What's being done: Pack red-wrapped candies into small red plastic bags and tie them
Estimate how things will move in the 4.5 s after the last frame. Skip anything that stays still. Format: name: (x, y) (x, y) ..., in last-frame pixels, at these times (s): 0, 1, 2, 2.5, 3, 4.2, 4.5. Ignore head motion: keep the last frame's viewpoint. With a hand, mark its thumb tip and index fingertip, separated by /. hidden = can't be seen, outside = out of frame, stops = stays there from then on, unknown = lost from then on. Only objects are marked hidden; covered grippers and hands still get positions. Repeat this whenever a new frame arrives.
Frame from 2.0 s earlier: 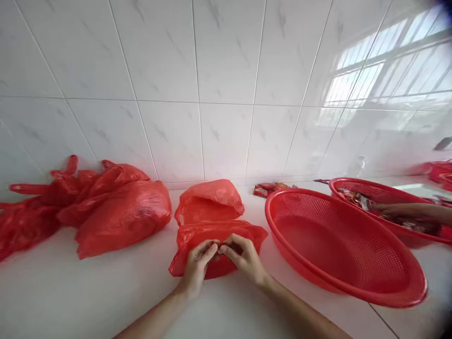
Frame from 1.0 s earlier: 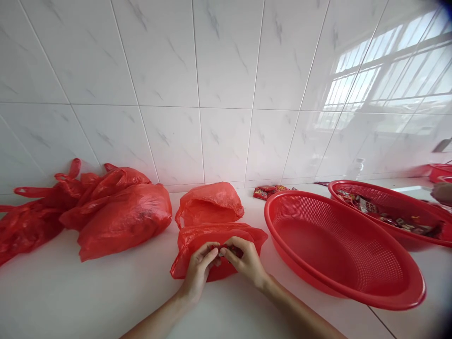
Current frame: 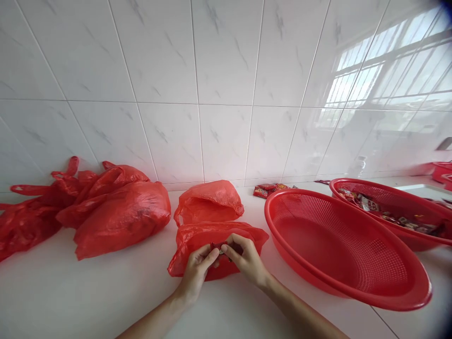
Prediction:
red candy with white face and green-gold end: (220, 251) (230, 238) (217, 246) (217, 249) stops
left hand: (218, 250)/(221, 258) (214, 250)/(217, 244) (215, 249)/(221, 250) (219, 252)/(217, 260) (213, 249)/(222, 255) (220, 254)/(221, 261) (221, 255)/(222, 260)
right hand: (223, 246)/(229, 255) (230, 241)/(226, 233) (225, 250)/(225, 250) stops

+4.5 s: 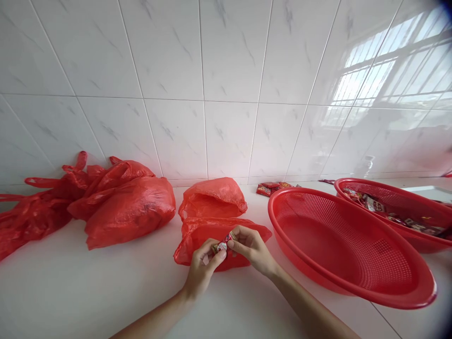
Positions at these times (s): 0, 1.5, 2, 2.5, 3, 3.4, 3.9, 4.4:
red candy with white face and green-gold end: (224, 245) (227, 251) (227, 254) (226, 253) (232, 241) (235, 243) (234, 240) (220, 239)
left hand: (225, 250)/(226, 254) (226, 254)/(230, 262) (226, 255)/(228, 265) (227, 255)/(228, 264) (222, 251)/(229, 244) (220, 248)/(219, 236) (218, 249)/(221, 232) (220, 255)/(227, 243)
right hand: (229, 244)/(231, 246) (230, 246)/(233, 249) (231, 243)/(233, 253) (230, 243)/(231, 253) (241, 226)/(241, 239) (242, 226)/(246, 239) (243, 224)/(244, 237) (232, 234)/(233, 228)

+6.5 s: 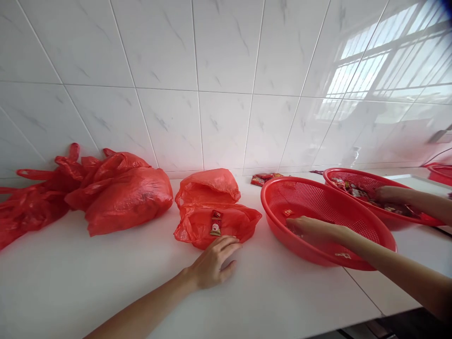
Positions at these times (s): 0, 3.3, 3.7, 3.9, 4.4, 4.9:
larger red snack packet with printed characters: hidden hidden (284, 217) (292, 206) (251, 207) (226, 222)
left hand: (235, 264)/(244, 248) (231, 262)/(244, 250) (232, 262)/(244, 251) (232, 262)/(244, 251) (234, 261)/(244, 249) (218, 218)/(224, 214)

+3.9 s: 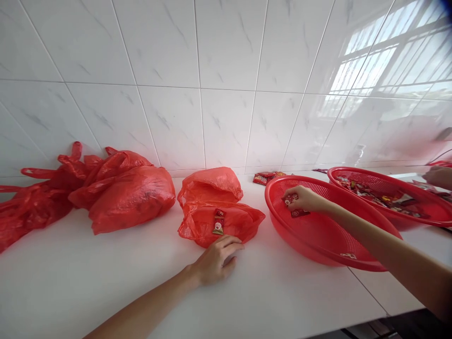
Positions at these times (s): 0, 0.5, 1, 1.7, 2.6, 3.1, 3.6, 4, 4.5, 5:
red candy with gold emblem: hidden hidden hidden hidden hidden (227, 218) (221, 211) (223, 214) (225, 217) (226, 221)
larger red snack packet with printed characters: (295, 204) (255, 205) (232, 221) (240, 221) (241, 217) (236, 219) (239, 220) (239, 227) (243, 225) (244, 227)
small orange-red candy: hidden hidden hidden (215, 223) (210, 234) stops
left hand: (234, 260)/(247, 250) (237, 260)/(247, 248) (221, 217)/(226, 212) (216, 211)/(217, 215) (210, 218)/(214, 211) (224, 221)/(227, 218) (217, 212)/(221, 214) (219, 214)/(221, 221) (221, 214)/(225, 218) (224, 222)/(224, 213)
right hand: (288, 208)/(285, 204) (245, 213)/(244, 201) (225, 222)/(225, 216) (235, 218)/(235, 210) (238, 214)/(237, 208) (234, 217)/(232, 211) (235, 217)/(234, 210) (230, 222)/(229, 215) (239, 217)/(229, 214) (232, 215)/(233, 218)

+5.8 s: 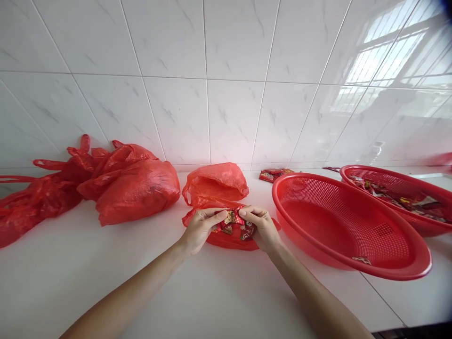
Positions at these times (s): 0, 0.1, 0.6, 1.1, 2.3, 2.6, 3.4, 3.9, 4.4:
red candy with gold emblem: (231, 217) (231, 214) (227, 212) hidden (232, 229) (232, 231) (237, 228) stops
larger red snack packet with printed characters: (247, 228) (247, 227) (247, 227) (246, 214) (247, 213) (245, 209) (247, 210) (244, 207) (240, 208)
left hand: (227, 211)/(234, 215) (227, 211)/(235, 212) (223, 212)/(225, 218) unknown
right hand: (240, 211)/(242, 216) (242, 209)/(243, 214) (241, 210)/(241, 213) (245, 208)/(246, 202) (248, 210)/(245, 202) (247, 207)/(248, 202) (248, 204)/(247, 201) (247, 209)/(246, 198) (243, 210)/(245, 206)

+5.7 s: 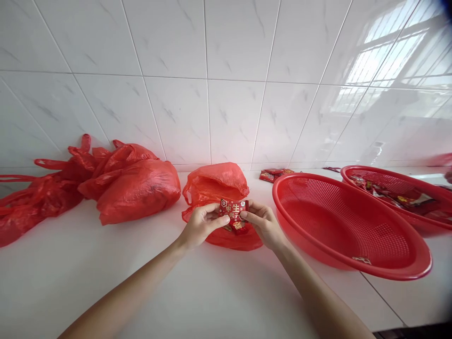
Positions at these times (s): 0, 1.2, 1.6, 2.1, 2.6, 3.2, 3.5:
larger red snack packet with printed characters: (234, 210) (236, 208) (234, 206) (236, 209) (232, 214) (223, 225) (223, 226)
left hand: (230, 216)/(234, 213) (230, 214)/(233, 223) (229, 212)/(229, 223) (231, 218)/(233, 223) (228, 213)/(230, 222) (219, 214)/(224, 212) (214, 238)/(205, 244)
right hand: (241, 213)/(237, 210) (248, 205)/(244, 210) (245, 209)/(238, 220) (244, 211)/(238, 211) (241, 216)/(239, 219) (235, 222)/(231, 211) (237, 230)/(233, 233)

